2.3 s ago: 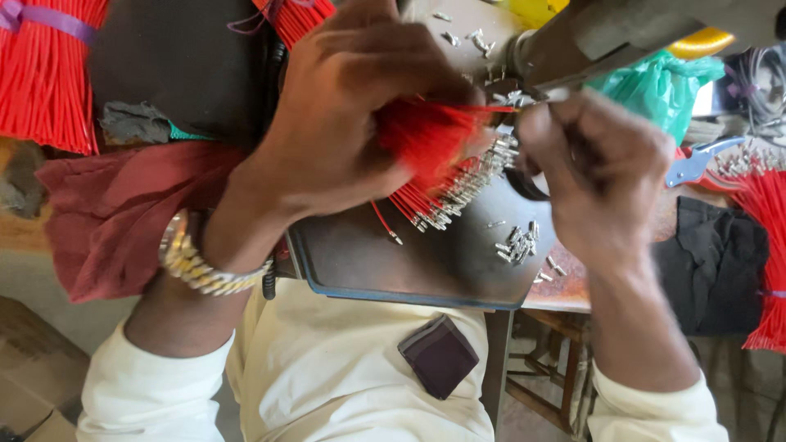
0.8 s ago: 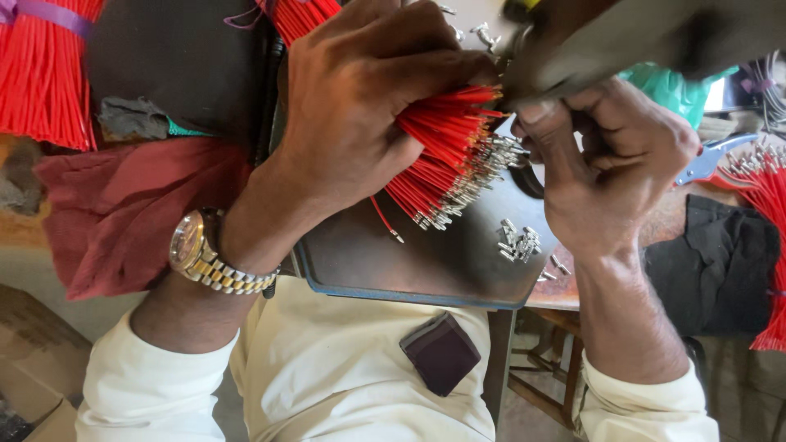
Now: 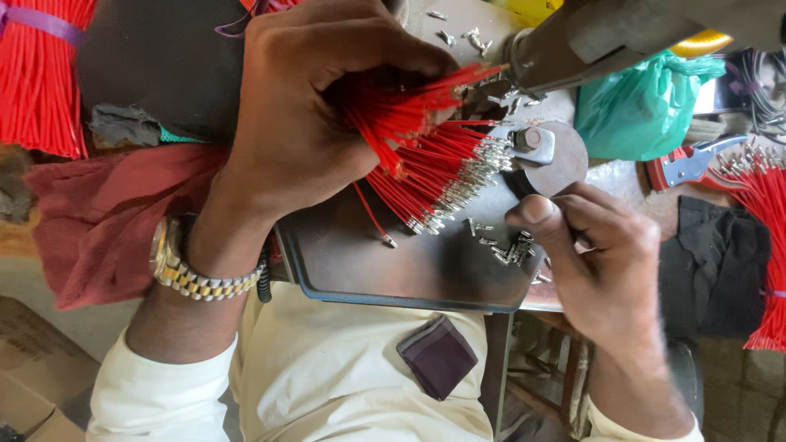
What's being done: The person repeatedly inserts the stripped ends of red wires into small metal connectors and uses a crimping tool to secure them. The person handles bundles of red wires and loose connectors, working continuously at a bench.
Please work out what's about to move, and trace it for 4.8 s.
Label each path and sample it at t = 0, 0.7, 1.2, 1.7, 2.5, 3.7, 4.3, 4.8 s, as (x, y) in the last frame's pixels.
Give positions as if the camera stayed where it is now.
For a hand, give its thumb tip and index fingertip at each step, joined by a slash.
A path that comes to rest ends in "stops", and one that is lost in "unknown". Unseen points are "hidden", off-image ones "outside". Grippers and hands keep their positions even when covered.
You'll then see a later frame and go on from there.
bundle of red wires: (411, 138) (415, 142) (423, 144) (426, 145) (415, 135) (399, 152) (417, 140) (421, 147)
left hand: (435, 91)/(425, 77) (382, 106)/(404, 85) (429, 97)/(456, 81) (428, 109)/(468, 81) (412, 85)/(411, 70) (421, 142)/(438, 124) (403, 97)/(415, 88) (428, 100)/(461, 82)
right hand: (529, 202)/(519, 208) (581, 159)/(599, 145) (518, 94)/(526, 96) (528, 107)/(537, 115) (556, 143)/(574, 139) (516, 195)/(516, 177) (561, 151)/(571, 142) (517, 93)/(527, 107)

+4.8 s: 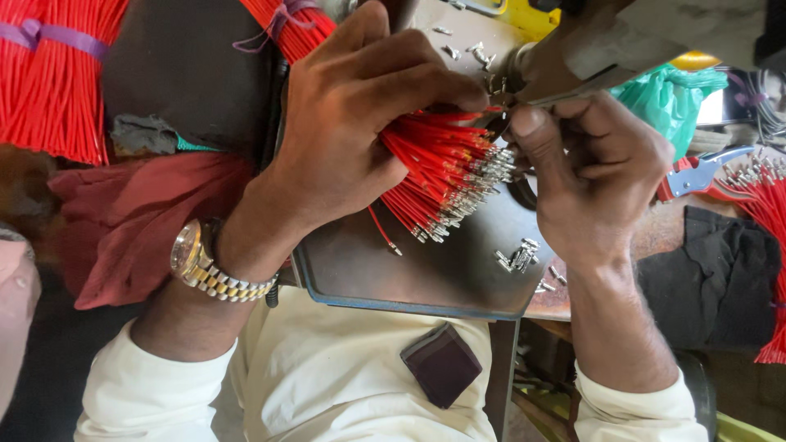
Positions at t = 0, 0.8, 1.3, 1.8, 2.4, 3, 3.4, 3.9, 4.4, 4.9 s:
left hand: (435, 112)/(467, 96) (425, 130)/(439, 105) (398, 116)/(425, 97) (414, 110)/(440, 95) (415, 124)/(467, 94) (426, 133)/(447, 118) (423, 110)/(435, 107) (426, 117)/(465, 101) (448, 102)/(484, 80) (461, 134)/(470, 114)
right hand: (521, 105)/(532, 119) (509, 256)/(523, 251) (492, 253)/(495, 235) (557, 154)/(567, 146) (534, 113)/(541, 125) (516, 244)/(512, 227) (544, 201)/(551, 197) (528, 108)/(541, 119) (530, 116)/(538, 121) (512, 120)/(536, 120)

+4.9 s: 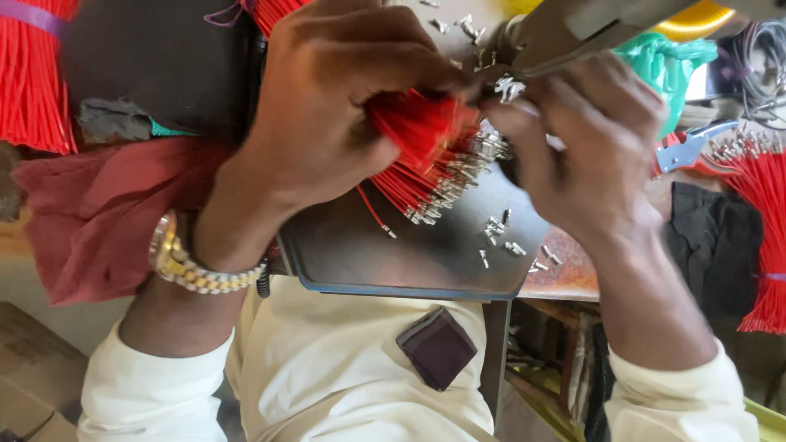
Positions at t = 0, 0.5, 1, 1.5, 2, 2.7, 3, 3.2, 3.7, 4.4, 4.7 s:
bundle of red wires: (415, 133) (393, 129) (405, 130) (420, 129) (420, 129) (382, 126) (402, 127) (409, 129) (425, 131) (404, 131) (408, 130)
left hand: (451, 108)/(460, 85) (381, 97)/(412, 58) (369, 90)/(391, 78) (414, 84)/(446, 63) (421, 93)/(452, 80) (408, 87)/(386, 75) (392, 77)/(401, 67) (412, 79)/(433, 65) (411, 81)/(452, 62) (421, 93)/(427, 75) (411, 86)/(410, 76)
right hand: (503, 94)/(527, 93) (496, 215)/(498, 202) (557, 128)/(569, 113) (513, 83)/(526, 95) (526, 100)/(525, 106) (556, 175)/(556, 167) (539, 147)/(543, 118) (538, 86)/(542, 89) (522, 87)/(534, 98) (498, 223)/(495, 211) (550, 132)/(564, 122)

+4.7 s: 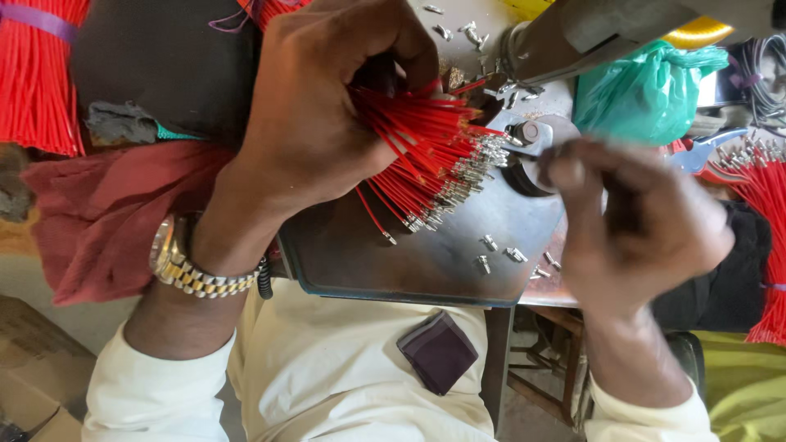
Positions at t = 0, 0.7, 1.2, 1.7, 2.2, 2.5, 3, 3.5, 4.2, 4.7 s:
bundle of red wires: (413, 138) (428, 142) (394, 146) (413, 141) (423, 141) (426, 141) (403, 141) (418, 142) (428, 139) (398, 147)
left hand: (416, 94)/(416, 84) (405, 98)/(452, 66) (416, 167)/(423, 147) (414, 97)/(409, 89) (429, 94)/(454, 72) (436, 91)/(460, 70) (418, 92)/(425, 71) (421, 106)/(448, 86) (424, 96)/(464, 70) (411, 127)/(423, 96)
right hand: (554, 141)/(569, 131) (523, 95)/(535, 108) (503, 236)/(502, 214) (560, 133)/(569, 124) (518, 92)/(523, 100) (516, 91)/(529, 106) (507, 248)/(506, 234) (547, 118)/(555, 111) (524, 93)/(529, 108) (539, 270)/(541, 262)

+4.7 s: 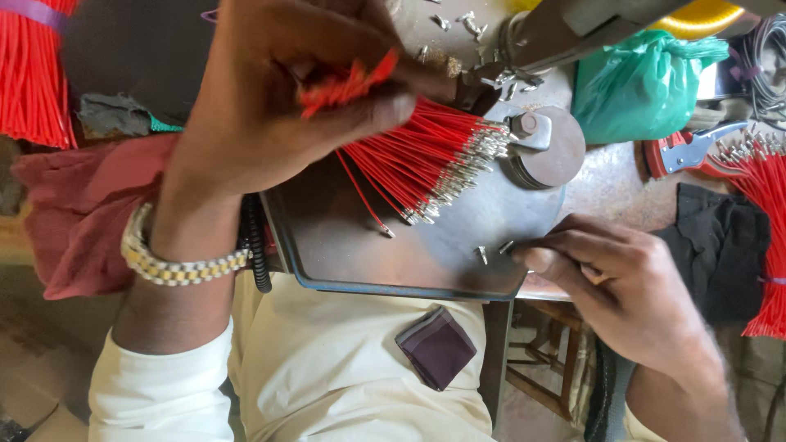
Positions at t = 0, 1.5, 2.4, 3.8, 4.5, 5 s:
bundle of red wires: (395, 138) (426, 131) (408, 134) (358, 105) (365, 100) (375, 111)
left hand: (408, 117)/(421, 86) (407, 87)/(455, 62) (423, 87)/(406, 80) (390, 174)/(392, 137) (415, 90)/(408, 45) (402, 96)/(409, 51)
right hand: (538, 263)/(540, 256) (516, 78)/(533, 97) (547, 191)/(547, 191) (697, 11)/(706, 11) outside outside

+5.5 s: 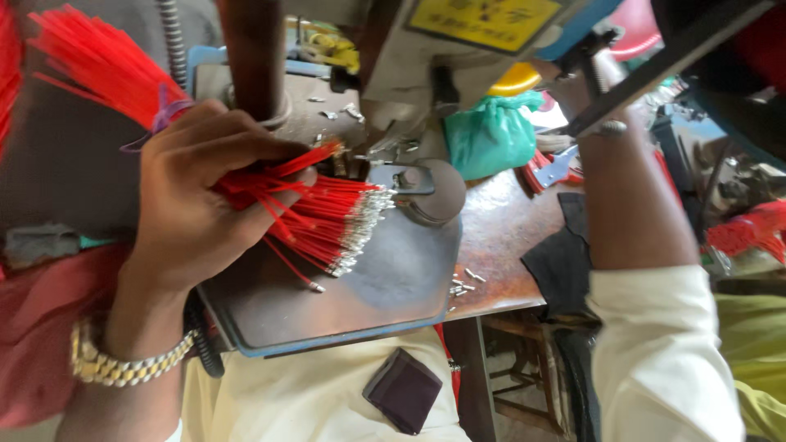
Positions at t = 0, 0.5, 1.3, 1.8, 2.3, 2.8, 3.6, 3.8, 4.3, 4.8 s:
bundle of red wires: (292, 199) (299, 198) (302, 205) (306, 206) (307, 205) (300, 203) (316, 205) (318, 204) (283, 211) (312, 206)
handful of small metal connectors: hidden (432, 253) (394, 263) stops
left hand: (308, 174)/(301, 148) (302, 165)/(296, 146) (310, 164)/(303, 150) (309, 180)/(312, 152) (310, 170)/(311, 154) (328, 169)/(309, 159) (312, 161)/(332, 149) (306, 165)/(331, 148) (309, 213)/(313, 195) (307, 170)/(302, 157)
right hand: (503, 43)/(502, 24) (433, 262)/(420, 243) (444, 281)/(407, 251) (415, 261)/(403, 245) (397, 267)/(388, 249) (437, 185)/(435, 169) (387, 148)/(398, 158) (392, 150)/(405, 163) (399, 243)/(403, 227) (385, 253)/(395, 239)

